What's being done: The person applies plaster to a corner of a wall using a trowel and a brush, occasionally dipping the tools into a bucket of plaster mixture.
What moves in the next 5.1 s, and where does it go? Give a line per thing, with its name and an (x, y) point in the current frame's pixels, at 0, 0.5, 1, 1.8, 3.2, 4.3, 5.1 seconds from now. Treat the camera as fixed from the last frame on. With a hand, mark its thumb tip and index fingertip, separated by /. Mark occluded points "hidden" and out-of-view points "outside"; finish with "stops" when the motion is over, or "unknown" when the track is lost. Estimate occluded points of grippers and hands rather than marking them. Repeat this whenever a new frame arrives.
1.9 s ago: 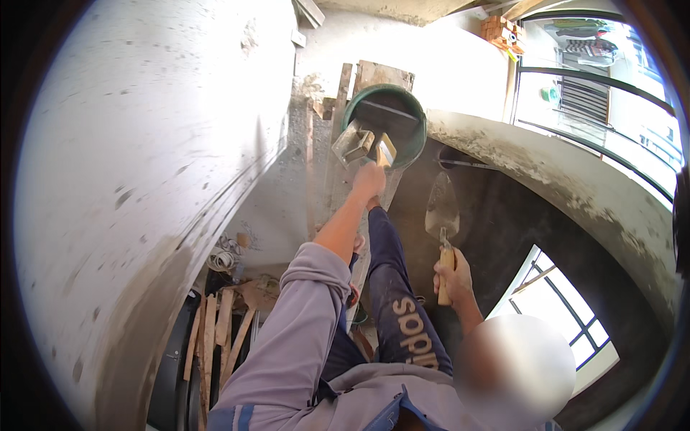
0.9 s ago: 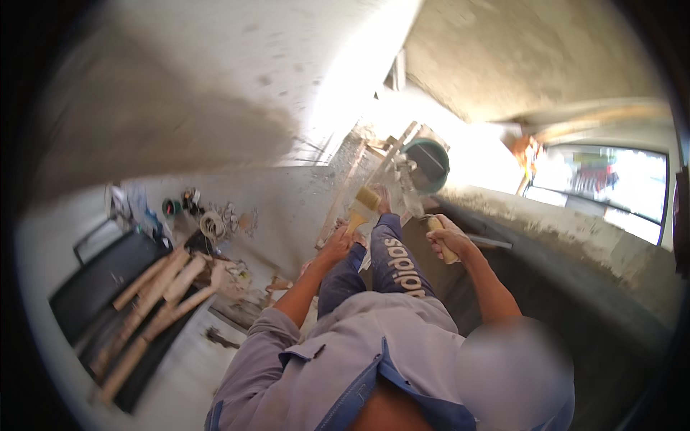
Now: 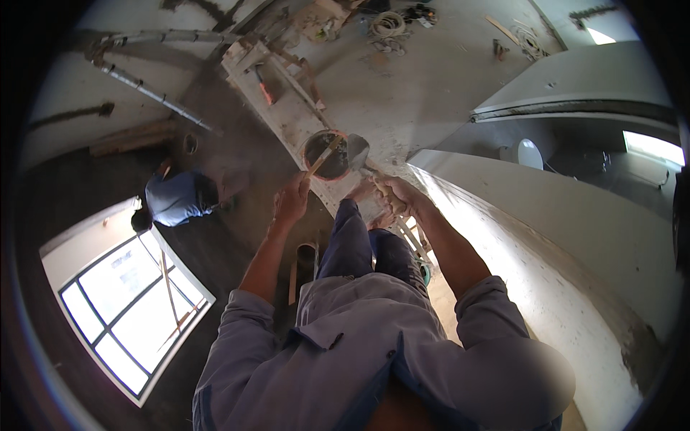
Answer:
wooden-handled paintbrush: (325, 156) (318, 150) (309, 161) (312, 171) (311, 167) (306, 165) (302, 165)
pointed masonry trowel: (364, 166) (387, 183) (376, 177) (343, 153) (337, 156) (345, 167) (339, 165)
left hand: (308, 179)/(305, 173) (312, 174)/(309, 173) (306, 177)/(304, 180) (319, 185)/(325, 183) (314, 180)/(321, 179) (310, 179)/(316, 177) (307, 180)/(315, 182)
right hand: (380, 178)/(373, 183) (395, 201)/(394, 203) (382, 203)/(386, 189) (357, 170)/(350, 155) (345, 169)/(343, 162) (342, 177)/(345, 178) (341, 168)/(342, 172)

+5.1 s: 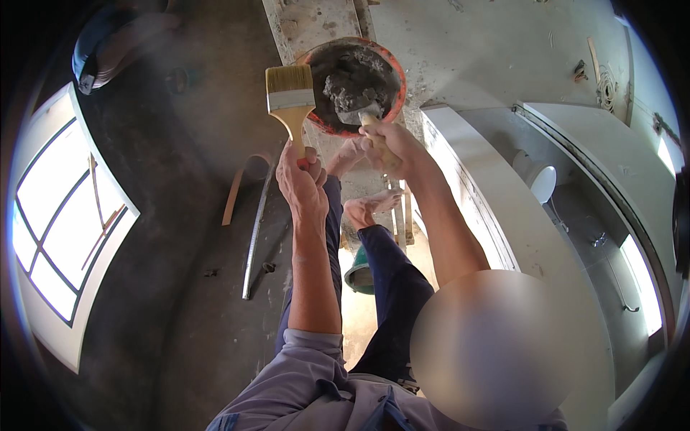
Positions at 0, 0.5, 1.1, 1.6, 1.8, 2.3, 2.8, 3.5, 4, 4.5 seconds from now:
wooden-handled paintbrush: (291, 102) (298, 103) (284, 106) (308, 117) (328, 142) (409, 293) (361, 273) (418, 254) (361, 110) (409, 177)
pointed masonry trowel: (361, 113) (362, 106) (379, 105) (363, 108) (366, 133) (372, 125) stops
left hand: (291, 141)/(307, 151) (296, 141)/(311, 140) (286, 143)/(301, 150) (309, 155)/(321, 154) (323, 191)/(326, 190) (377, 296)/(365, 294) (359, 263)/(349, 264) (362, 273)/(357, 270) (385, 277)/(380, 267) (360, 283)/(360, 274)
right hand: (368, 130)/(365, 134) (364, 142)/(368, 126) (398, 159)/(401, 133) (365, 146)/(374, 128) (370, 160)/(376, 156) (395, 306)/(391, 305) (353, 269)/(351, 270) (415, 285)/(417, 275) (374, 156)/(382, 139) (401, 223)/(404, 221)

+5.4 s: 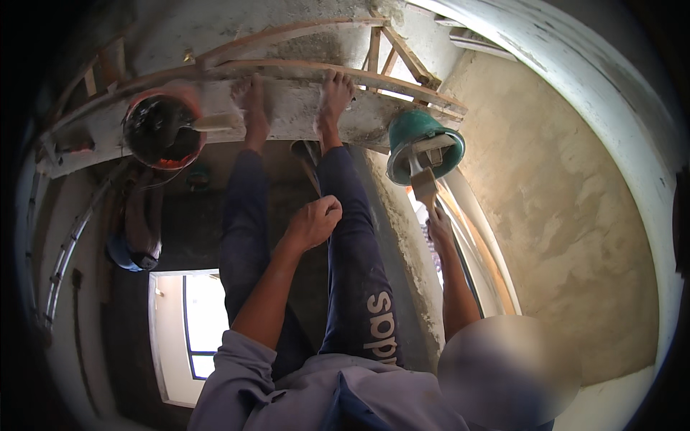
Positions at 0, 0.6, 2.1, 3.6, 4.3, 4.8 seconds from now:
wooden-handled paintbrush: (425, 187) (164, 137) hidden hidden hidden hidden
pointed masonry trowel: (189, 124) (189, 124) (189, 124) (189, 133) (196, 140) (196, 140)
rectangular plastering float: (433, 145) (433, 145) (433, 145) (433, 145) (433, 145) (458, 183)
left hand: (339, 212)/(336, 214) (359, 185)/(356, 172) (330, 199)/(336, 196) (352, 190)/(348, 164) (316, 194)/(325, 186) (332, 191)/(341, 182)
right hand: (429, 205)/(424, 215) (209, 146)/(199, 131) (373, 143)/(378, 132) (197, 140)/(209, 131) (363, 95)/(364, 92) (355, 108)/(357, 101)

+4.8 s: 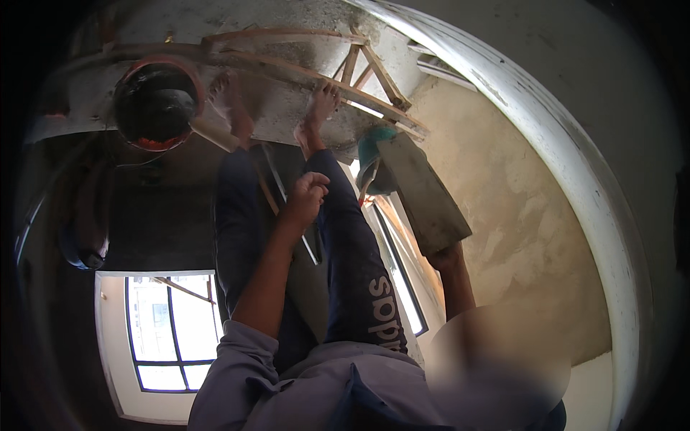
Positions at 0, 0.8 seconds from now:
rectangular plastering float: (423, 194) (130, 200)
left hand: (321, 191)/(329, 184) (151, 185)/(149, 180)
right hand: (343, 118)/(346, 112) (216, 114)/(225, 91)

